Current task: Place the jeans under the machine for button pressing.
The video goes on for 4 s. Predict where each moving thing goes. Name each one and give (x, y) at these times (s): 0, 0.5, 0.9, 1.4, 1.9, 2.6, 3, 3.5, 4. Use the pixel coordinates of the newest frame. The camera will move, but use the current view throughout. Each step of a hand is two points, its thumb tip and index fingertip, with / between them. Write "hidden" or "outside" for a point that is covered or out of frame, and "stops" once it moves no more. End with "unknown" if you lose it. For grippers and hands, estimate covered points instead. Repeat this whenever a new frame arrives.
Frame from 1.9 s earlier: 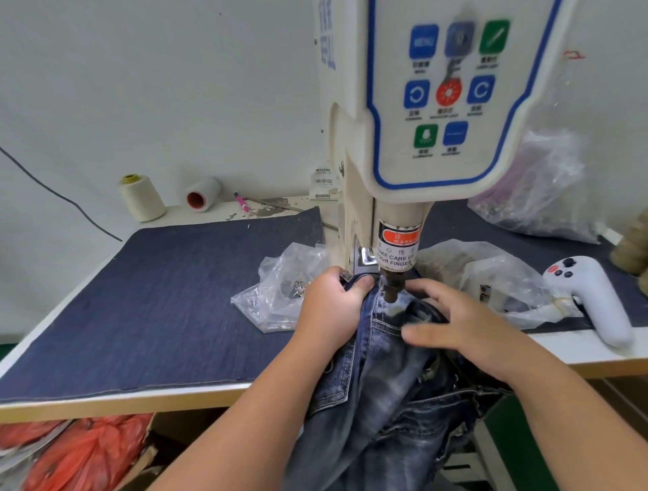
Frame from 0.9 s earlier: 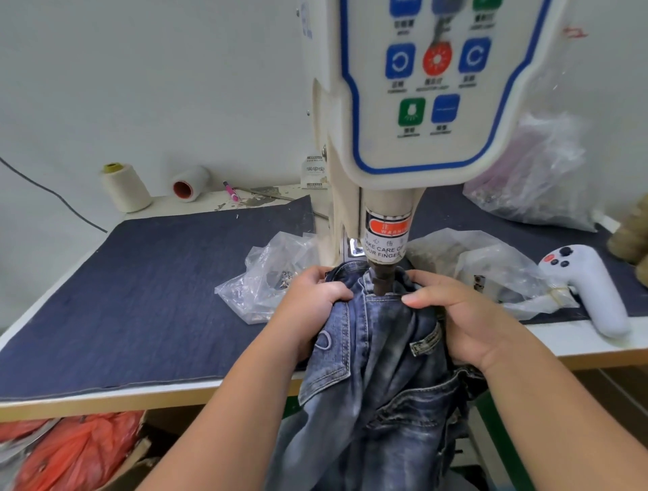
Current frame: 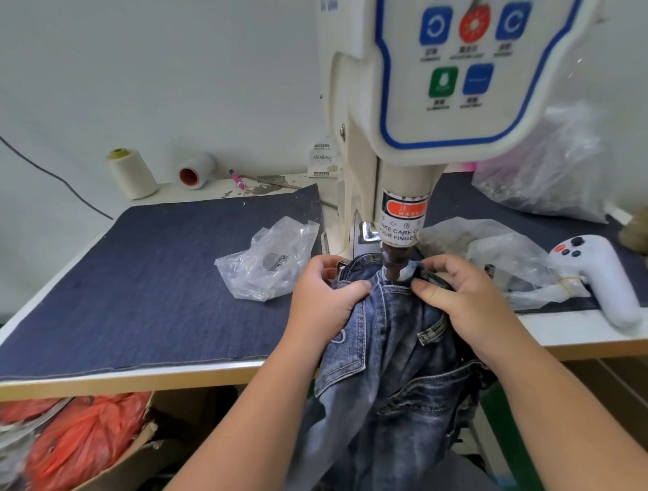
right hand: (408, 283)/(412, 270) (418, 273)/(406, 271) (418, 270)/(407, 271) (419, 270)/(407, 271) stops

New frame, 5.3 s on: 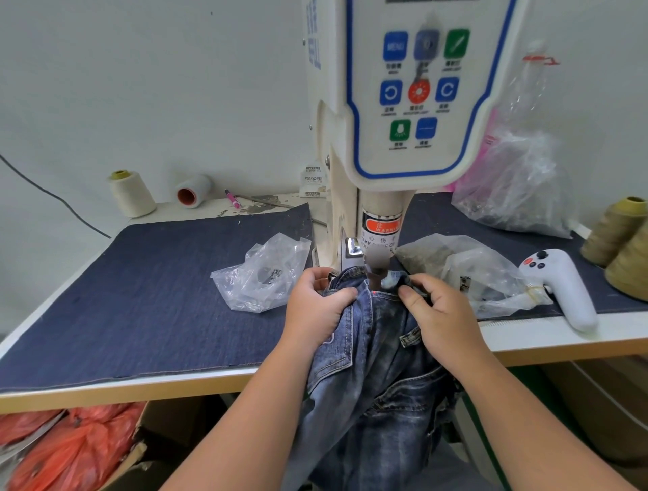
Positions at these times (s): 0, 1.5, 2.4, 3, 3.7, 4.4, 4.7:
blue denim jeans: (371, 380) (373, 380) (373, 381) (373, 377) (370, 385) (345, 434) (221, 364)
left hand: (354, 288)/(335, 271) (354, 287)/(337, 270) (353, 289)/(335, 271) (353, 289)/(336, 271) (353, 290)/(336, 273) (328, 359)/(348, 339) unknown
right hand: (401, 285)/(396, 279) (404, 285)/(389, 281) (404, 287)/(388, 281) (403, 287)/(389, 283) (401, 290)/(389, 282) (379, 396)/(383, 338) unknown

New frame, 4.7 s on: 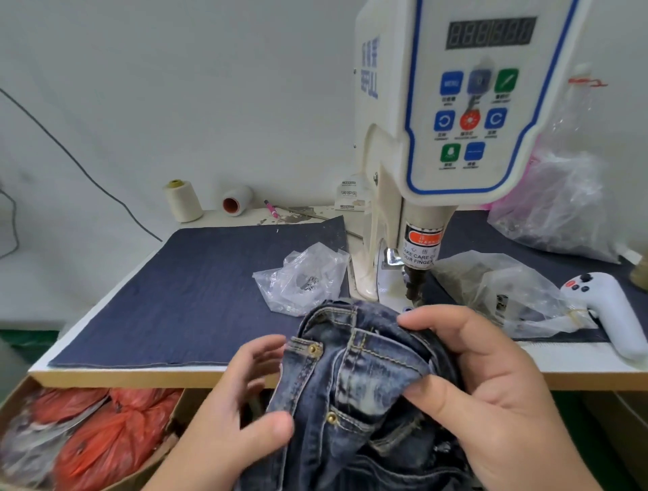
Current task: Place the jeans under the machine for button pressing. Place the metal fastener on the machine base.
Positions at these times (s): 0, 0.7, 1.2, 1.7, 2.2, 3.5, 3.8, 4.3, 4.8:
blue denim jeans: (279, 350) (157, 282) (191, 302) (210, 293) stops

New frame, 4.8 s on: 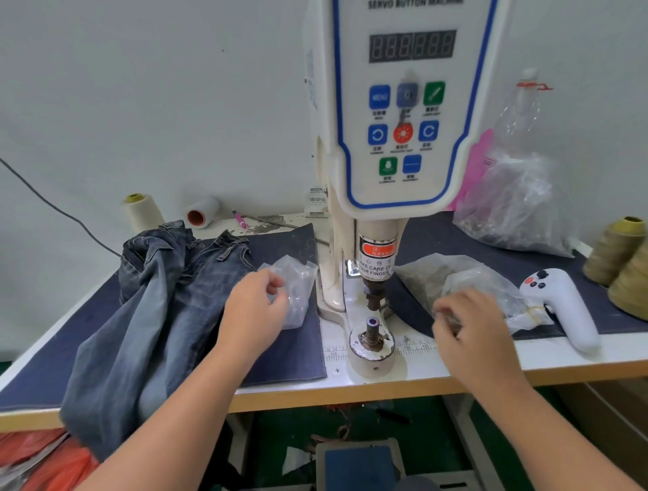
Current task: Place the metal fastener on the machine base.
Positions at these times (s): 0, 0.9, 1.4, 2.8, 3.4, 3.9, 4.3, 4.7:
small brass rivet cap: hidden hidden hidden hidden (421, 311) (390, 327) (383, 339) (373, 342)
left hand: (280, 289)/(285, 289) (270, 306)/(276, 300) (270, 307)/(276, 300) (271, 308)/(277, 303) (271, 308)/(276, 303) (358, 349)/(363, 349) (387, 352)/(389, 358) (373, 340)/(373, 356)
right hand: (444, 319)/(436, 314) (468, 306)/(463, 317) (472, 306)/(464, 306) (462, 296)/(469, 310) (424, 315)/(416, 312) (390, 337)/(384, 332) (380, 350)/(381, 330) (369, 345)/(364, 362)

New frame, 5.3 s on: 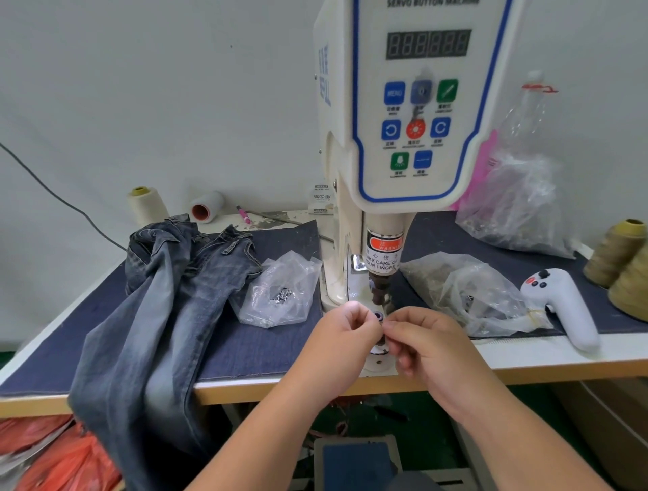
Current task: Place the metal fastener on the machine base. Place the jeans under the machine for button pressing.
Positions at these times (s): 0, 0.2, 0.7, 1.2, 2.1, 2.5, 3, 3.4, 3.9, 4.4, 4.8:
blue denim jeans: (162, 324) (162, 324) (162, 324) (162, 324) (182, 312) (200, 327) (284, 397) (309, 439) (297, 466) (327, 472) outside
small brass rivet cap: (382, 323) (382, 309) (378, 306) hidden hidden hidden hidden hidden hidden hidden hidden
left hand: (379, 324)/(380, 336) (364, 318)/(367, 325) (355, 323)/(357, 329) (322, 305)/(326, 309) (196, 281)/(164, 256) unknown
right hand: (380, 324)/(377, 338) (380, 313)/(376, 323) (376, 312)/(377, 312) (383, 321)/(370, 304) (369, 397)/(356, 384) (344, 413)/(336, 394) (316, 371)/(303, 318) (396, 447)/(388, 356) (370, 430)/(350, 392) (433, 402)/(417, 393) (372, 426)/(380, 431)

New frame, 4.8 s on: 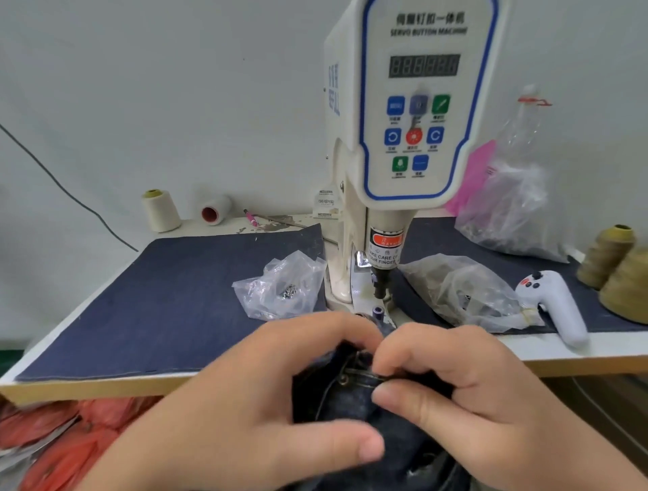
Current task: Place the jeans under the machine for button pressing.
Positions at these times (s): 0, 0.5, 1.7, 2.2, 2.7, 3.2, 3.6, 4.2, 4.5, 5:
blue denim jeans: (364, 415) (377, 433) (383, 428) (374, 411) (375, 377) (371, 376) (375, 381) (394, 400) (374, 380) (374, 380)
left hand: (384, 391)/(387, 360) (387, 386)/(391, 386) (400, 371)/(392, 384) (386, 364)/(376, 367) (359, 318)/(357, 325) (360, 317)/(363, 319) (367, 344)/(352, 344) (372, 383)/(356, 380) (353, 331)/(354, 331) (352, 351)/(363, 332)
right hand: (374, 385)/(381, 390) (407, 403)/(425, 407) (448, 383)/(451, 396) (412, 335)/(420, 354) (397, 312)/(400, 325) (396, 308)/(401, 318) (400, 310)/(404, 320) (425, 332)/(413, 337) (408, 305)/(409, 319) (398, 325)/(403, 343)

